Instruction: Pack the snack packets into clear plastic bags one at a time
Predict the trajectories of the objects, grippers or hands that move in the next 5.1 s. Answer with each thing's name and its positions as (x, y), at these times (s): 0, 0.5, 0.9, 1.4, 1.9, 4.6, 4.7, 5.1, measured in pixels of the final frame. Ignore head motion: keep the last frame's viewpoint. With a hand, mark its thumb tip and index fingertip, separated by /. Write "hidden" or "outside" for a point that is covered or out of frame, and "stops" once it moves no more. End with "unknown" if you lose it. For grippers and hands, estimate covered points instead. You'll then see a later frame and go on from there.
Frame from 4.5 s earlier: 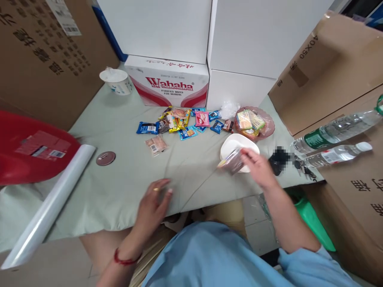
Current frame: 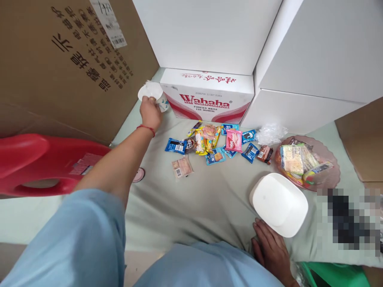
pink bowl of snacks: (306, 163) (306, 163) (306, 163) (306, 163) (306, 163) (326, 167) (330, 162) (339, 139)
white paper cup: (153, 96) (204, 200) (219, 226) (213, 230) (216, 221) hidden hidden hidden
wad of crumpled plastic bags: hidden hidden hidden (223, 225) (272, 125) (265, 126) stops
left hand: (158, 103)/(160, 107) (195, 215)/(203, 212) (207, 230)/(221, 222) (204, 225)/(210, 211) (208, 231)/(215, 229) (189, 217)/(192, 213) stops
right hand: (254, 237)/(251, 223) (256, 249)/(248, 243) (220, 212)/(212, 207) (229, 228)/(217, 216) (275, 126)/(285, 115) (330, 185)/(339, 188) (335, 179)/(343, 181) (340, 147)/(342, 146)

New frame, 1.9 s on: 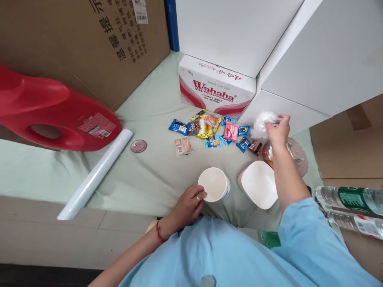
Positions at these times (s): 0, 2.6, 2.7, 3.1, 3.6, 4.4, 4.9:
pink bowl of snacks: (291, 157) (298, 161) (301, 158) (310, 142) (310, 133) stops
left hand: (201, 199)/(208, 197) (185, 189)/(187, 187) stops
right hand: (266, 123)/(274, 116) (300, 177)/(305, 179) (303, 173)/(309, 175) (310, 150)/(312, 149) (301, 139)/(304, 137) (279, 153)/(282, 153) (289, 130)/(292, 136)

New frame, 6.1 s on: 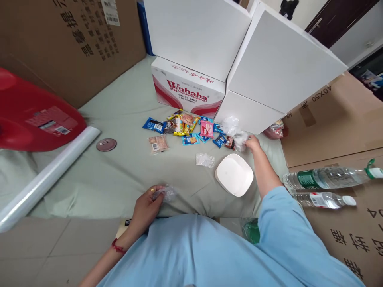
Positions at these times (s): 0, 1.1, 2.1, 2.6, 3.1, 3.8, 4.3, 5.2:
white square bowl: (234, 175) (249, 160) (251, 142) stops
wad of crumpled plastic bags: (235, 132) (204, 116) stops
clear plastic bag: (166, 193) (170, 181) (173, 178) (164, 193) (167, 186) (181, 183) (184, 185) (187, 185)
left hand: (165, 192)/(166, 190) (171, 178)/(167, 181) (166, 179)/(165, 180) (158, 193)/(156, 195) (158, 191)/(156, 194) (175, 184)/(175, 188) (169, 179)/(169, 185) (185, 188)/(177, 181)
right hand: (239, 138)/(242, 134) (260, 172)/(260, 172) (213, 173)/(213, 174) (212, 156)/(208, 153) unknown

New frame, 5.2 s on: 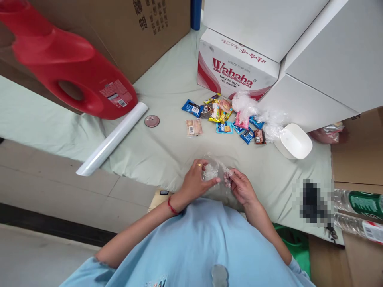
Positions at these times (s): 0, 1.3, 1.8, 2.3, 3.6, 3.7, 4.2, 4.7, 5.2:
clear plastic bag: (218, 173) (211, 167) (207, 169) (207, 167) (225, 174) (225, 172) (270, 234) (289, 256) hidden
clear plastic bag: hidden hidden hidden hidden hidden hidden hidden (272, 121) (278, 128)
left hand: (216, 176)/(209, 168) (186, 153)/(188, 161) (174, 148)/(186, 157) (174, 150)/(183, 158) (196, 159)/(191, 162) (197, 160)/(192, 163) (189, 160)/(186, 164) (190, 167)/(191, 170) (190, 167)/(191, 169)
right hand: (229, 172)/(228, 177) (217, 178)/(212, 177) (218, 186)/(215, 185) (230, 175)/(231, 178) (260, 174)/(261, 177) (261, 174)/(262, 177) (295, 282)/(300, 279) unknown

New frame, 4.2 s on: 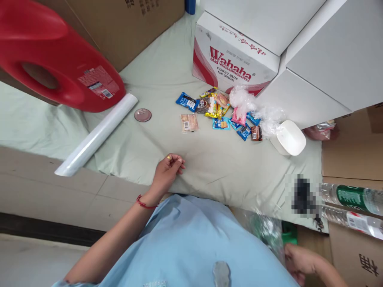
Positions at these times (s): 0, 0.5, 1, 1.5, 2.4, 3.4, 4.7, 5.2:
clear plastic bag: (266, 230) (284, 250) hidden hidden hidden hidden hidden hidden
clear plastic bag: hidden (271, 118) (276, 125) (235, 182) (221, 172) (208, 172) (202, 164) (203, 163)
left hand: (184, 158)/(181, 162) (186, 165)/(186, 167) (186, 164)/(187, 167) (201, 180)/(212, 180) (204, 165)/(201, 161) (199, 166)/(197, 165) (177, 160)/(175, 164) (174, 167)/(176, 161)

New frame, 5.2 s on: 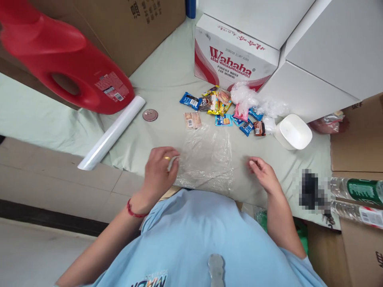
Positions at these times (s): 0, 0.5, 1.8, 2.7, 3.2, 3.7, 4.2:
tan snack packet with barcode: (193, 120) (193, 120) (197, 123) (218, 157) stops
clear plastic bag: (207, 156) (210, 160) (214, 166) (214, 166) (214, 164) (218, 153) (227, 153)
left hand: (180, 160)/(182, 155) (198, 158)/(198, 144) (199, 159)/(200, 147) (190, 160)/(192, 145) (173, 172)/(192, 163) (191, 141)/(185, 150) (202, 163)/(210, 160)
right hand: (248, 163)/(245, 160) (232, 156)/(232, 158) (198, 129)/(199, 112) (228, 171)/(222, 163) (235, 189)/(229, 190) (243, 153)/(242, 154) (240, 140)/(238, 135)

